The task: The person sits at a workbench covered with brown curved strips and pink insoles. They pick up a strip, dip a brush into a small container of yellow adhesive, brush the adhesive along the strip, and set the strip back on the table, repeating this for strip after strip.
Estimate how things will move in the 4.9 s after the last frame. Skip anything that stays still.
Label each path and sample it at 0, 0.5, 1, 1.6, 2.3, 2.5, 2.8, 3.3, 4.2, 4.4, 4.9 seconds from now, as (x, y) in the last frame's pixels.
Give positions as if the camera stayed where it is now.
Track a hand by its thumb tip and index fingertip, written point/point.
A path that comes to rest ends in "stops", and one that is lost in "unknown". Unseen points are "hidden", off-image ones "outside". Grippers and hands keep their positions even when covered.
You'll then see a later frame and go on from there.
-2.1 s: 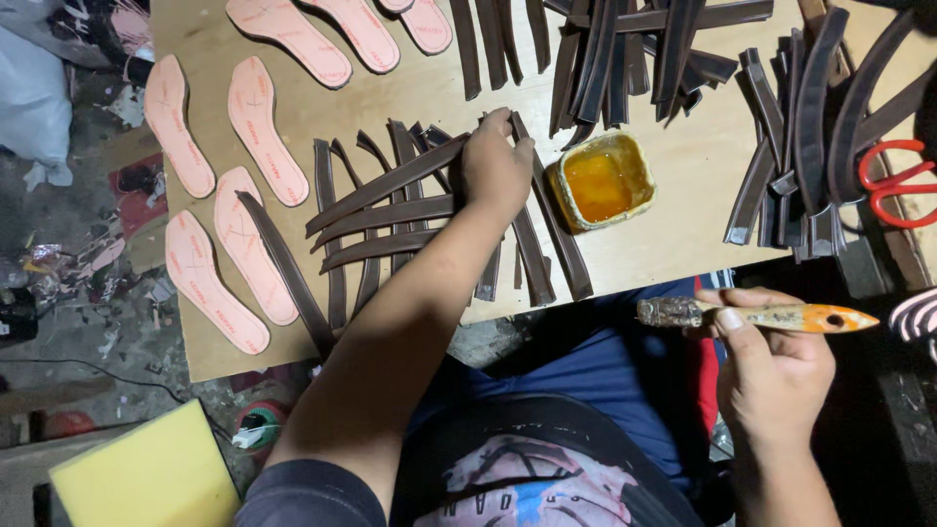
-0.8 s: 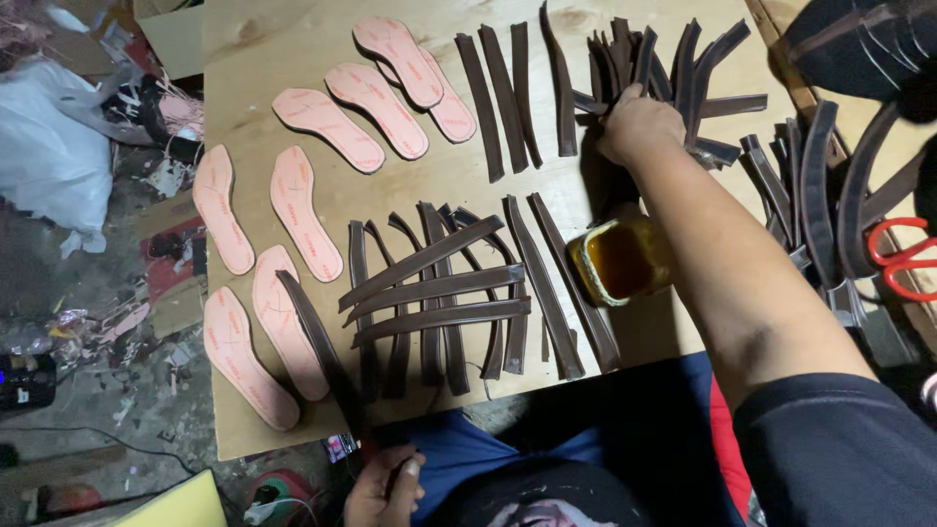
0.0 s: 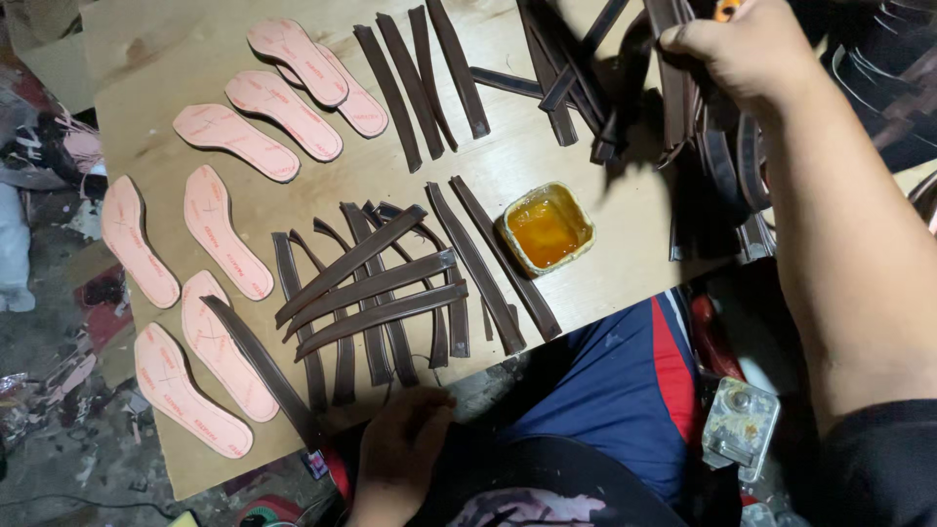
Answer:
orange-handled glue brush: (726, 10) (616, 337) (686, 375) (627, 85) (581, 75) (613, 61) (656, 92) (547, 444) (593, 332) (605, 352) (635, 402)
bunch of brown strips: (676, 81) (485, 314) (459, 379) (324, 413) (297, 430) (310, 425) (366, 390) (433, 376) (267, 381) (265, 380) (541, 290)
left hand: (444, 414)/(446, 398) (537, 379)/(526, 263) (457, 342)/(473, 331) (335, 429)/(355, 377) (313, 453)/(326, 408) (346, 444)/(351, 405) (387, 387)/(390, 368) (443, 367)/(452, 333) (330, 409)/(321, 349) (349, 432)/(263, 336) (598, 332)/(599, 316)
right hand: (671, 37)/(674, 34) (570, 330)/(530, 281) (607, 354)/(610, 329) (593, 107)/(624, 87) (572, 101)/(592, 56) (595, 96)/(611, 49) (603, 126)/(622, 59) (506, 466)/(462, 372) (551, 329)/(531, 313) (557, 290)/(503, 284) (591, 427)/(618, 316)

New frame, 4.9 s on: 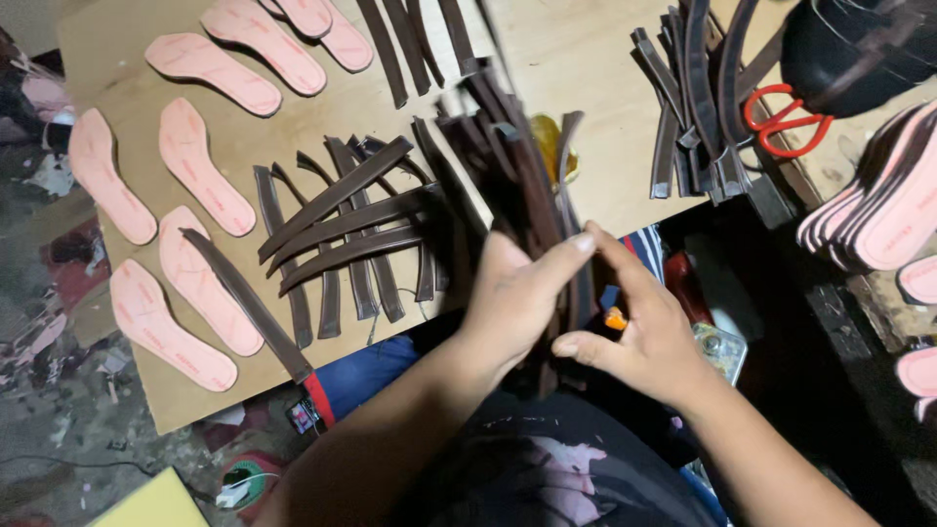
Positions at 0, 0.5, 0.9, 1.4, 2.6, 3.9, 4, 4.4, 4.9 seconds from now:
orange-handled glue brush: (615, 318) (682, 254) (666, 245) (699, 259) (697, 219) (700, 235) (654, 242) (641, 294) (601, 308)
bunch of brown strips: (527, 205) (662, 212) (640, 204) (610, 187) stops
brown curved strip: hidden hidden hidden (576, 268) (411, 265) (400, 283) (395, 282) (372, 268) (369, 266)
brown curved strip: hidden hidden hidden (649, 205) (649, 205) (669, 128) (626, 164) (612, 154) (612, 154)
left hand: (582, 247)/(582, 236) (657, 212)/(628, 206) (603, 266)/(604, 254) (581, 283)/(580, 305) (491, 296)/(491, 277) (474, 298)/(471, 282) (472, 294)/(470, 280) (469, 274)/(461, 259) (471, 281)/(467, 267)
right hand: (573, 343)/(601, 238) (653, 250)/(662, 218) (636, 245)/(638, 230) (665, 255)/(668, 249) (669, 217)/(669, 223) (672, 231)/(684, 230) (643, 241)/(652, 229) (652, 294)/(620, 283) (595, 331)/(588, 324)

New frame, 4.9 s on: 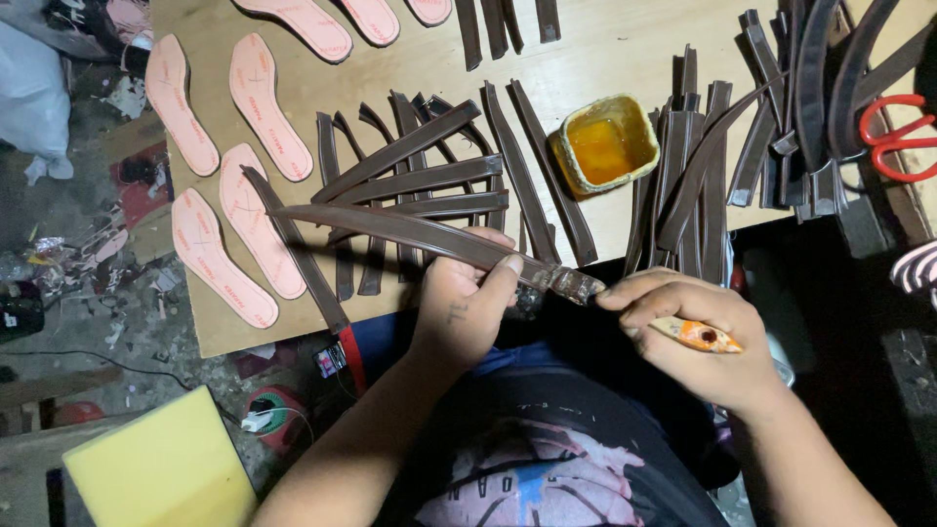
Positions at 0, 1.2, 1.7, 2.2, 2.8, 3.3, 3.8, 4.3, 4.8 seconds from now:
orange-handled glue brush: (651, 315) (694, 276) (704, 255) (683, 249) (602, 250) (590, 74) outside outside (672, 217)
brown curved strip: (417, 233) (405, 197) (453, 248) (466, 255) (457, 219) outside outside outside outside
left hand: (518, 264)/(515, 249) (460, 231)/(451, 193) (481, 227)/(500, 221) (501, 236)/(530, 223) (453, 175)/(467, 169) (392, 212)/(409, 185) (356, 314)/(367, 293) (381, 314)/(393, 300) (408, 311)/(417, 305)
right hand: (640, 337)/(634, 329) (684, 288)/(670, 266) (654, 264)/(674, 239) (630, 244)/(654, 229) (595, 253)/(576, 228) (584, 106)/(585, 72) outside (663, 11)/outside (655, 230)/(694, 235)

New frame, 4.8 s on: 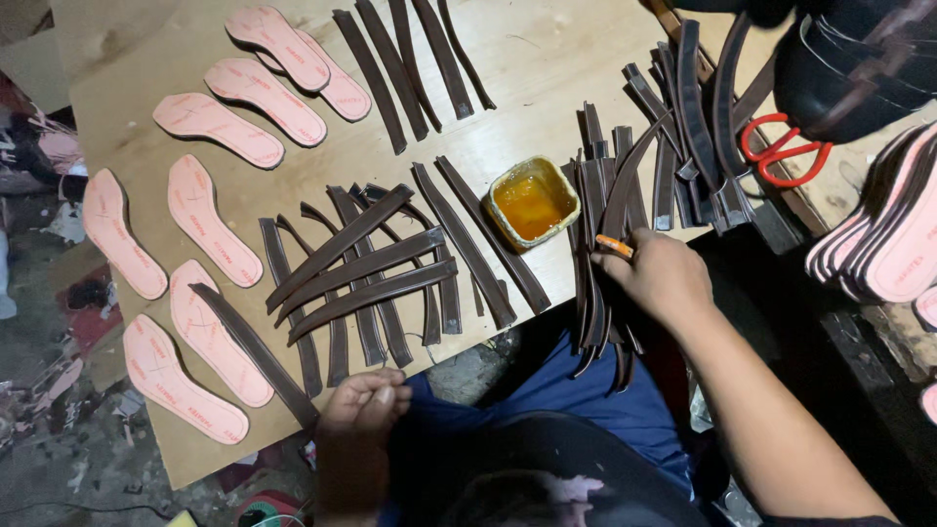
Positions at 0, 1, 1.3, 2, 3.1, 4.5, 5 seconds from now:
orange-handled glue brush: (613, 247) (572, 181) (593, 189) (570, 321) (608, 287) (504, 308) (490, 237)
brown curved strip: (625, 183) (302, 328) (286, 336) (315, 293) (343, 340) (383, 306) (351, 213)
left hand: (384, 392)/(391, 383) (427, 356)/(430, 343) (407, 348)/(407, 336) (440, 318)/(438, 298) (342, 292)/(353, 255) (352, 253)/(363, 221) (319, 285)/(320, 251)
right hand: (601, 262)/(638, 259) (554, 198)/(563, 179) (576, 206)/(580, 185) (548, 336)/(552, 316) (569, 304)/(565, 274) (514, 317)/(487, 297) (493, 257)/(487, 243)

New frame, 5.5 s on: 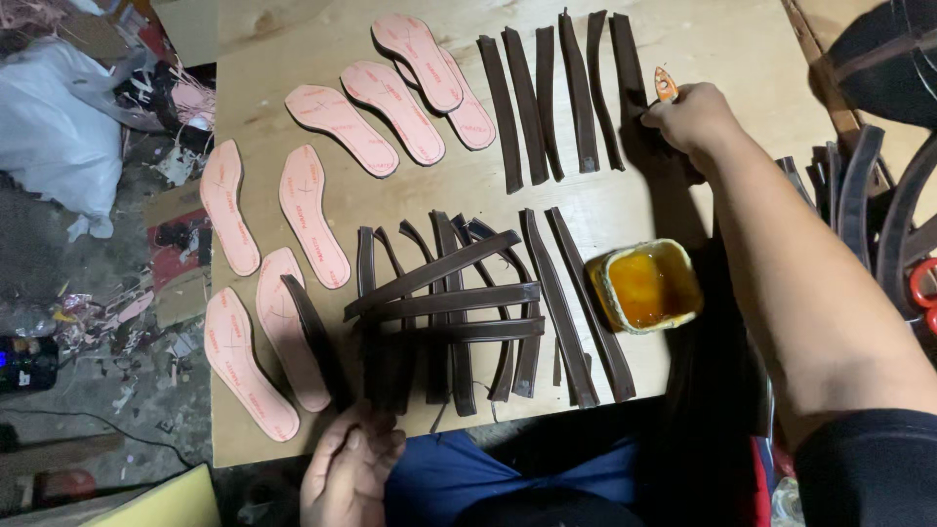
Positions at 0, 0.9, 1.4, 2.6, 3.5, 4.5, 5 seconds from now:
orange-handled glue brush: (665, 88) (768, 337) (706, 355) (688, 283) (650, 441) (693, 410) (712, 364)
brown curved strip: (631, 88) (627, 114) stops
brown curved strip: hidden hidden hidden (388, 413) (414, 392) (353, 360) (472, 412)
left hand: (355, 436)/(364, 406) (367, 437)/(379, 414) (444, 442)/(454, 418) (479, 416)/(477, 391) (507, 406)/(504, 383) (360, 344)/(364, 302) (479, 435)/(514, 365)
right hand: (643, 115)/(653, 117) (731, 356)/(759, 339) (700, 374)/(728, 378) (662, 294)/(678, 273) (631, 461)/(640, 449) (666, 426)/(661, 394) (656, 383)/(673, 344)

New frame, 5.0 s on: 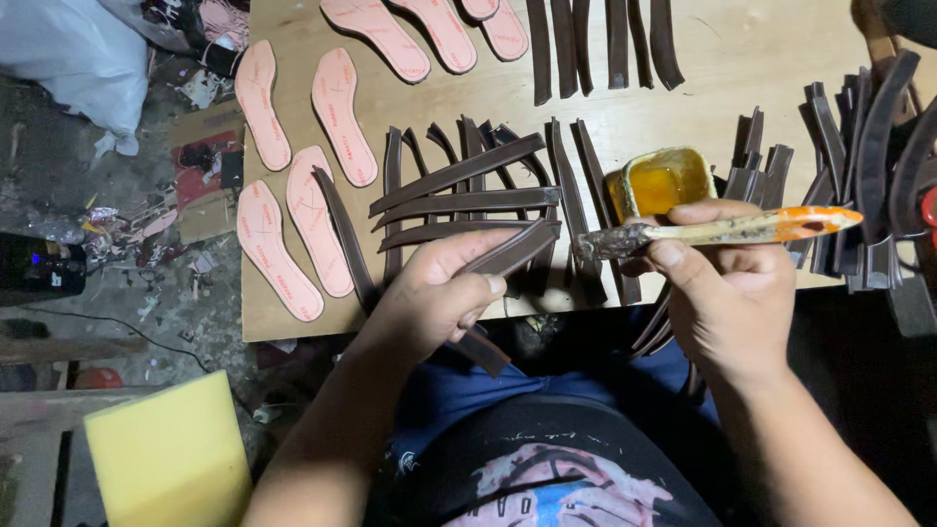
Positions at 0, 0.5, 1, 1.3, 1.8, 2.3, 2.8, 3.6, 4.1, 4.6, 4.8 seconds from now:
orange-handled glue brush: (717, 233) (687, 246) (611, 268) (553, 314) outside (703, 28) outside (794, 101) (619, 340) (695, 309) (785, 288)
brown curved strip: (490, 271) (480, 276) (459, 231) (454, 243) (710, 15) outside outside (691, 43) stops
brown curved strip: hidden hidden hidden hidden hidden hidden hidden hidden (683, 250) (702, 185) (709, 188)
left hand: (496, 289)/(531, 239) (493, 281)/(534, 235) (459, 220)/(493, 208) (425, 202)/(461, 183) (367, 303)/(397, 275) (338, 359)/(356, 338) (360, 352)/(374, 333) (357, 349)/(369, 328) (440, 338)/(457, 326) (444, 350)/(458, 336) (451, 343)/(465, 331)
right hand: (663, 253)/(683, 217) (632, 255)/(657, 236) (606, 281)/(590, 257) (546, 327)/(536, 299) (715, 11)/outside (696, 50)/(717, 39) outside (760, 131)/(791, 120) (651, 349)/(636, 327) (720, 317)/(710, 293) (778, 303)/(782, 269)

